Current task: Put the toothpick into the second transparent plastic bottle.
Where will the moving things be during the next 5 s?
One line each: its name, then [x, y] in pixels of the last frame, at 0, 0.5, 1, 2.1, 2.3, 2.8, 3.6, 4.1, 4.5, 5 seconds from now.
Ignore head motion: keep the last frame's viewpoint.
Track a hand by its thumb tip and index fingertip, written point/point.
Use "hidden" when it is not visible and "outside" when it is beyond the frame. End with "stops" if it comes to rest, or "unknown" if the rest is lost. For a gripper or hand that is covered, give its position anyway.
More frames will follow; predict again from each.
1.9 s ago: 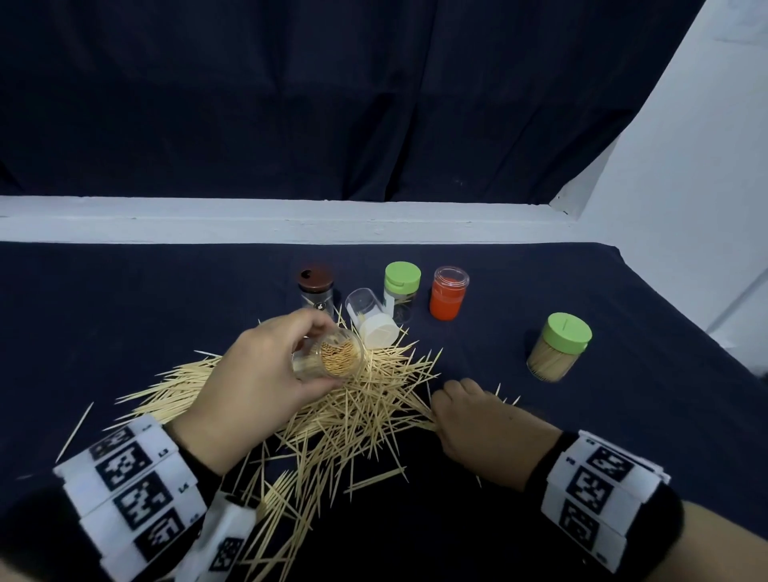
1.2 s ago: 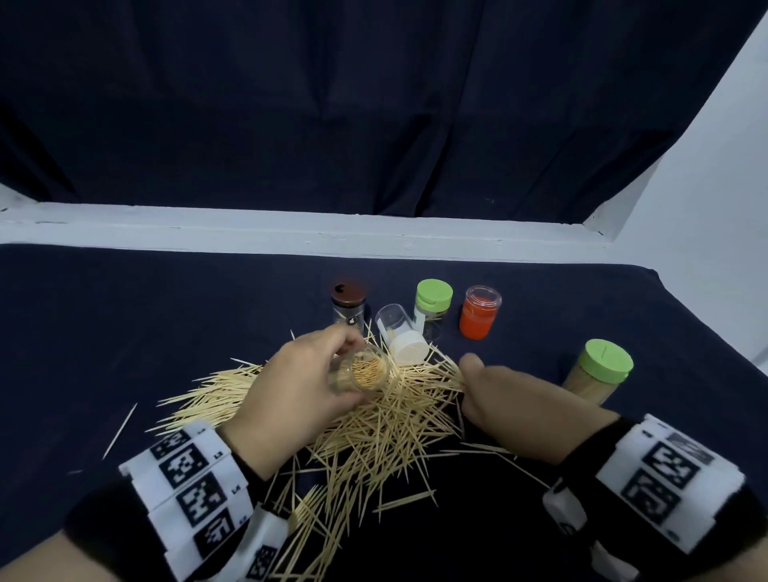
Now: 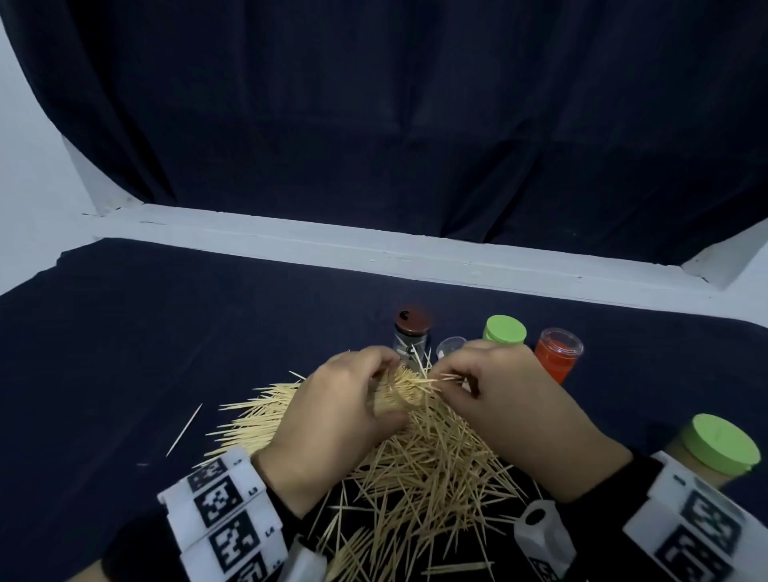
clear plastic toothpick bottle: [397, 391] [395, 386] [388, 380] [386, 370] [382, 372] [377, 376] [385, 367] [256, 358] [214, 383] [224, 388]
bunch of toothpicks: [427, 380] [409, 377] [413, 370] hidden hidden hidden hidden hidden hidden hidden
left hand: [412, 420]/[410, 362] [416, 419]/[407, 360] [417, 413]/[402, 353] [396, 401]/[394, 342] [389, 402]/[397, 340] [394, 397]/[405, 340] [400, 392]/[394, 335] [282, 398]/[265, 334] [233, 416]/[219, 364] [242, 418]/[231, 365]
right hand: [430, 379]/[425, 386] [414, 380]/[410, 360] [402, 381]/[403, 354] [415, 384]/[410, 379] [403, 369]/[395, 357] [392, 372]/[395, 368] [403, 362]/[407, 354] [366, 347]/[358, 318] [296, 407]/[306, 374] [316, 393]/[310, 391]

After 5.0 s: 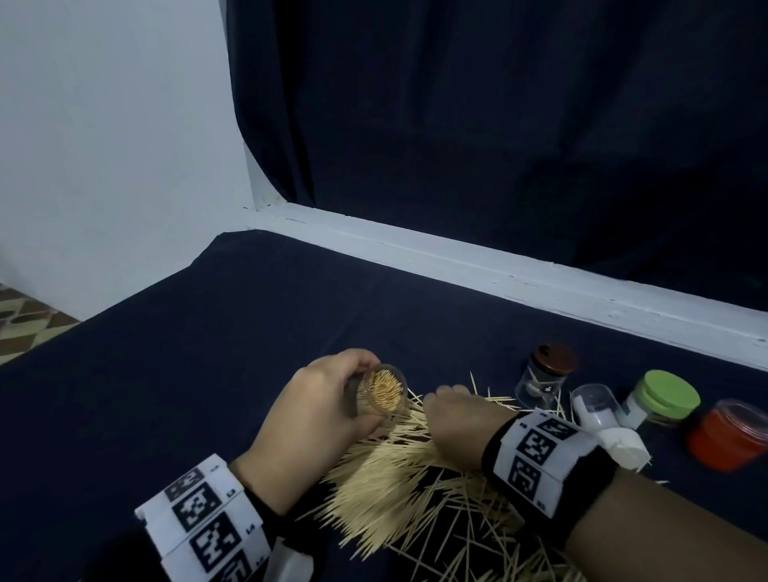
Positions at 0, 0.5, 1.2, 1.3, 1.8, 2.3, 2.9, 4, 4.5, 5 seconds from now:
clear plastic toothpick bottle: [377, 392] [382, 392] [409, 418] [413, 417] [414, 417] [408, 413] [407, 407] [403, 405] [409, 405] [409, 400]
bunch of toothpicks: hidden [455, 383] [437, 419] [437, 417] [456, 416] [428, 412] [438, 404] [446, 403] [439, 398] [442, 395]
left hand: [387, 423]/[388, 372] [392, 420]/[393, 372] [424, 444]/[433, 390] [426, 446]/[436, 389] [431, 447]/[437, 388] [425, 448]/[430, 386] [428, 439]/[429, 375] [424, 428]/[422, 364] [418, 444]/[422, 377] [422, 435]/[423, 370]
right hand: [443, 412]/[432, 407] [474, 405]/[480, 410] [497, 426]/[481, 447] [485, 418]/[461, 425] [450, 422]/[444, 401] [438, 410]/[418, 391] [441, 385]/[429, 380] [429, 439]/[424, 367] [451, 391]/[436, 391] [443, 394]/[441, 373]

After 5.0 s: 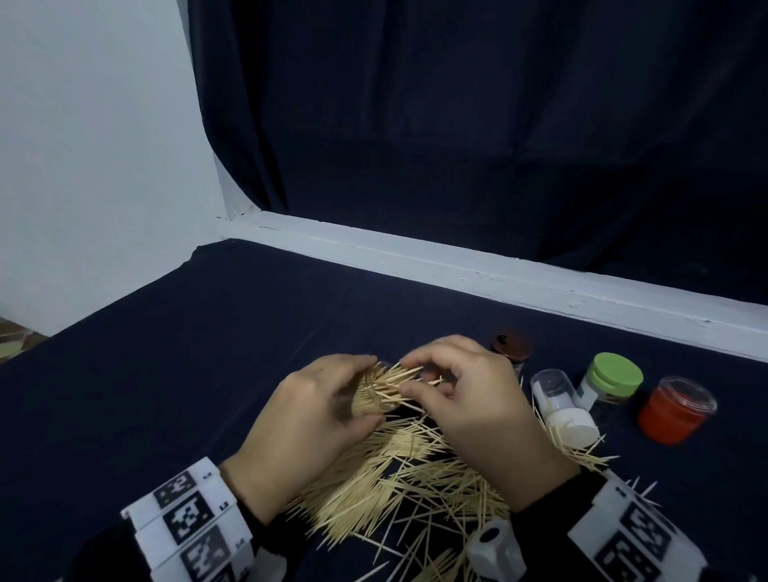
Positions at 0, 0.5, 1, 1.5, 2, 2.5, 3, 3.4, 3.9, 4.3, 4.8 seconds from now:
right hand: [395, 382]/[393, 363] [401, 369]/[403, 327] [391, 379]/[380, 376] [399, 385]/[389, 378] [384, 386]/[378, 377] [380, 382]/[374, 381] [387, 384]/[381, 381] [387, 398]/[396, 384] [370, 407]/[393, 395] [360, 399]/[398, 390] [358, 397]/[401, 378]

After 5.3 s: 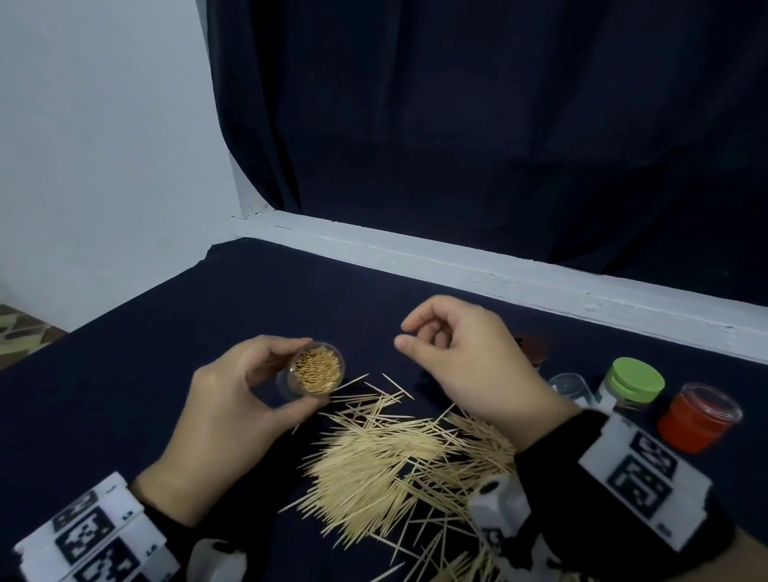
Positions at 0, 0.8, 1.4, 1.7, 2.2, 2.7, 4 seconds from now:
clear plastic toothpick bottle: [311, 371] [296, 388] [332, 396] [394, 392] [489, 411] [523, 429] [520, 426]
bunch of toothpicks: hidden hidden [407, 386] [456, 378] [530, 419] [561, 436] [553, 426]
left hand: [328, 411]/[317, 350] [311, 421]/[303, 364] [346, 430]/[344, 377] [406, 424]/[404, 371] [508, 450]/[515, 392] [542, 471]/[563, 407] [533, 467]/[557, 398]
right hand: [393, 333]/[401, 327] [387, 420]/[366, 423] [422, 384]/[423, 383] [477, 371]/[476, 376] [599, 456]/[561, 465] [602, 444]/[566, 416] [566, 412]/[545, 374]

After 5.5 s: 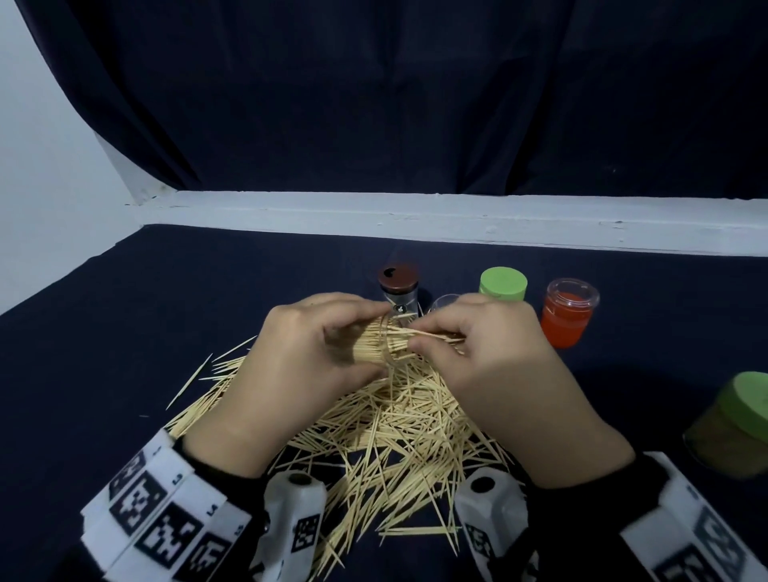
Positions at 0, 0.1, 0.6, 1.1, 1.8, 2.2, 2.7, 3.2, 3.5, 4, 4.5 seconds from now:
clear plastic toothpick bottle: [364, 346] [366, 346] [364, 336] [360, 327] [370, 328] [378, 327] [377, 324] [389, 326] [403, 323] [413, 335] [414, 332]
bunch of toothpicks: [406, 337] [399, 339] [400, 328] [412, 317] [405, 324] [412, 325] [408, 314] [417, 315] [425, 317] [434, 338] hidden
left hand: [387, 383]/[394, 309] [388, 387]/[398, 314] [386, 378]/[396, 305] [393, 366]/[391, 290] [400, 366]/[399, 297] [413, 364]/[406, 296] [420, 362]/[410, 295] [430, 369]/[417, 295] [431, 370]/[416, 290] [441, 380]/[433, 300] [445, 375]/[432, 301]
right hand: [403, 330]/[398, 322] [397, 336]/[392, 331] [409, 328]/[399, 329] [416, 316]/[413, 301] [411, 324]/[409, 320] [420, 325]/[415, 322] [411, 331]/[404, 326] [411, 333]/[423, 315] [432, 320]/[440, 297] [423, 306]/[443, 284] [407, 341]/[425, 308]

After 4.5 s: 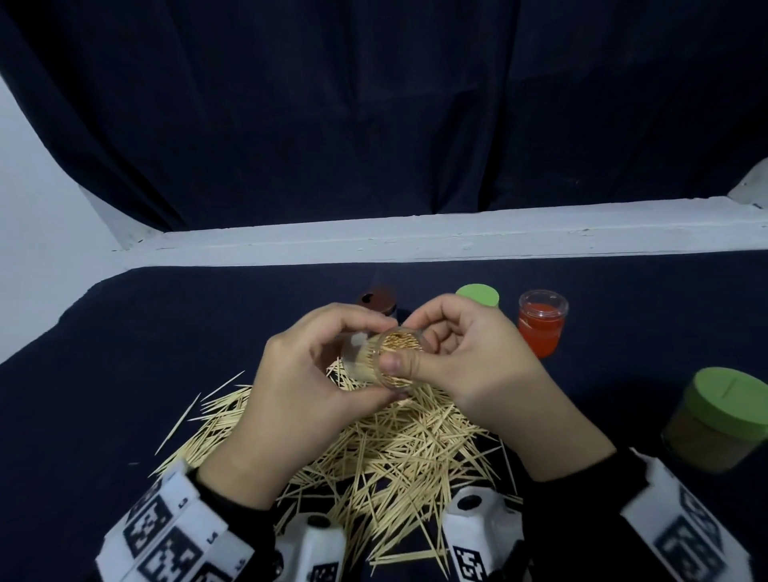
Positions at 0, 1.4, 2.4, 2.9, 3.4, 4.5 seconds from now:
clear plastic toothpick bottle: [380, 358] [379, 354] [370, 356] [264, 370] [258, 397] [247, 385]
loose toothpicks: hidden hidden [353, 555] [353, 555] outside [348, 506]
left hand: [413, 396]/[396, 326] [407, 388]/[391, 323] [406, 396]/[388, 323] [285, 412]/[272, 343] [280, 434]/[267, 369] [266, 424]/[259, 360]
right hand: [372, 368]/[394, 332] [381, 364]/[391, 323] [374, 349]/[382, 327] [354, 535]/[352, 509] outside [323, 453]/[310, 434]

